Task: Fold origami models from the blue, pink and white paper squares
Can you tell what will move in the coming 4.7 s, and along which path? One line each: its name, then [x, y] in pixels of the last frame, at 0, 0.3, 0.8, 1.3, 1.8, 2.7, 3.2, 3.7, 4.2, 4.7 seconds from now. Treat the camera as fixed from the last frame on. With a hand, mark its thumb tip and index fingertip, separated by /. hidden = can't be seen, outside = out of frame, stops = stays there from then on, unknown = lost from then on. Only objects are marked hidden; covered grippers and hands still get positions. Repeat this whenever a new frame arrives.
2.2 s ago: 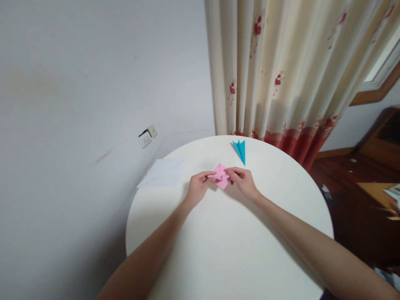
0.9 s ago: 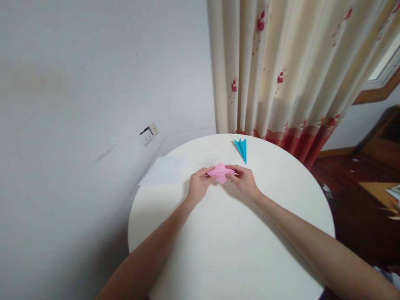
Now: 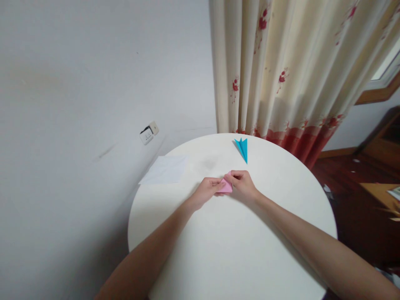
pink origami paper: [225, 187] [226, 187] [226, 187] [225, 189] [225, 189] [226, 188] [219, 177] [227, 170] [226, 171] [219, 181]
left hand: [227, 183]/[230, 187] [229, 187]/[234, 194] [227, 186]/[233, 194] [229, 182]/[231, 192] [228, 183]/[229, 194] [228, 182]/[231, 194] [221, 174]/[225, 182] [224, 178]/[224, 185] [219, 173]/[223, 180] [222, 175]/[221, 184]
right hand: [225, 175]/[229, 185] [225, 175]/[227, 185] [226, 173]/[228, 182] [225, 174]/[225, 183] [225, 176]/[226, 184] [230, 169]/[229, 179] [222, 177]/[226, 188] [230, 169]/[233, 180] [229, 170]/[232, 181] [222, 180]/[229, 190]

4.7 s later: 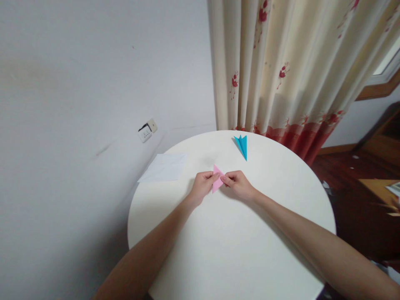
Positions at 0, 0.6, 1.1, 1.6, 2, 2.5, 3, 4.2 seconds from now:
pink origami paper: [217, 178] [219, 175] [219, 176] [225, 168] [231, 163] [222, 172] [221, 170] [222, 175]
left hand: [220, 173]/[220, 181] [208, 165]/[214, 169] [220, 173]/[218, 185] [223, 176]/[224, 183] [217, 171]/[220, 175] [221, 174]/[224, 180] [221, 175]/[223, 180] [219, 175]/[220, 168]
right hand: [221, 177]/[228, 188] [223, 175]/[230, 185] [223, 175]/[229, 185] [228, 167]/[232, 179] [233, 164]/[235, 174] [225, 172]/[228, 181] [222, 174]/[224, 178] [227, 175]/[228, 180]

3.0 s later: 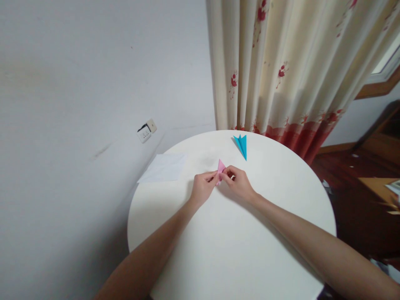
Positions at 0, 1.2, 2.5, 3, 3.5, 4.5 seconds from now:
pink origami paper: [221, 170] [222, 175] [218, 176] [221, 179] [221, 184] [221, 184]
left hand: [220, 175]/[223, 180] [219, 175]/[220, 168] [223, 176]/[222, 175] [223, 175]/[224, 182] [222, 175]/[223, 178] [220, 175]/[222, 177]

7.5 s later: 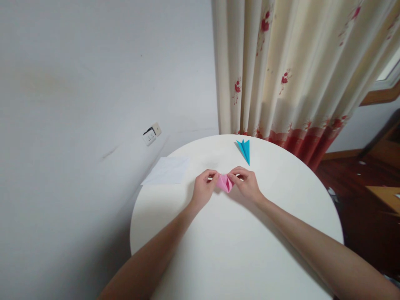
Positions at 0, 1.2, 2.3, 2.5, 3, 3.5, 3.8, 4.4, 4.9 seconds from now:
left hand: [219, 175]/[220, 177] [221, 178]/[219, 180] [215, 181]/[222, 183] [215, 182]/[221, 183] [216, 181]/[221, 182] [219, 181]/[224, 183] [218, 180]/[224, 181] [217, 178]/[220, 169] [218, 176]/[219, 168]
right hand: [229, 175]/[228, 178] [239, 166]/[238, 170] [232, 181]/[225, 174] [230, 181]/[226, 175] [231, 177]/[231, 180] [236, 176]/[234, 177] [233, 176]/[231, 175] [234, 186]/[232, 179] [235, 184]/[231, 185]

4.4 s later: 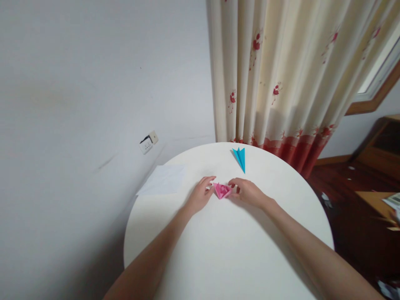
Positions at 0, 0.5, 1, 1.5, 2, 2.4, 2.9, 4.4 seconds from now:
pink origami paper: [222, 191] [223, 191] [248, 160] [258, 162] [256, 158] stops
white paper sheet: [162, 180] [162, 180] [162, 180] [162, 180] [162, 180] [162, 180] [162, 180] [192, 186]
left hand: [214, 187]/[217, 178] [215, 186]/[216, 178] [211, 181]/[212, 176] [210, 182]/[211, 176] [209, 181]/[210, 175] [208, 181]/[210, 176] [194, 175]/[196, 172] [205, 193]/[199, 186]
right hand: [230, 196]/[228, 188] [232, 194]/[228, 194] [255, 163]/[253, 164] [262, 162]/[261, 164] [260, 163]/[264, 159] [258, 163]/[263, 165] [257, 163]/[261, 165] [263, 175]/[264, 173]

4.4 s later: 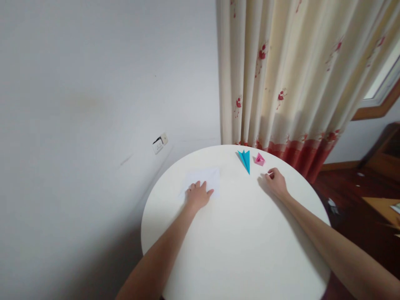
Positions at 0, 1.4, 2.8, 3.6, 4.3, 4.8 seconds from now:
white paper sheet: [201, 182] [224, 193] [225, 187] stops
left hand: [212, 190]/[207, 184] [223, 199]/[224, 185] [211, 177]/[212, 176] [211, 177]/[212, 177] [226, 194]/[227, 184] [223, 193]/[222, 182]
right hand: [266, 175]/[267, 173] [225, 197]/[223, 184] [237, 174]/[237, 173] [237, 175]/[237, 173] [231, 187]/[227, 176] [226, 193]/[227, 181]

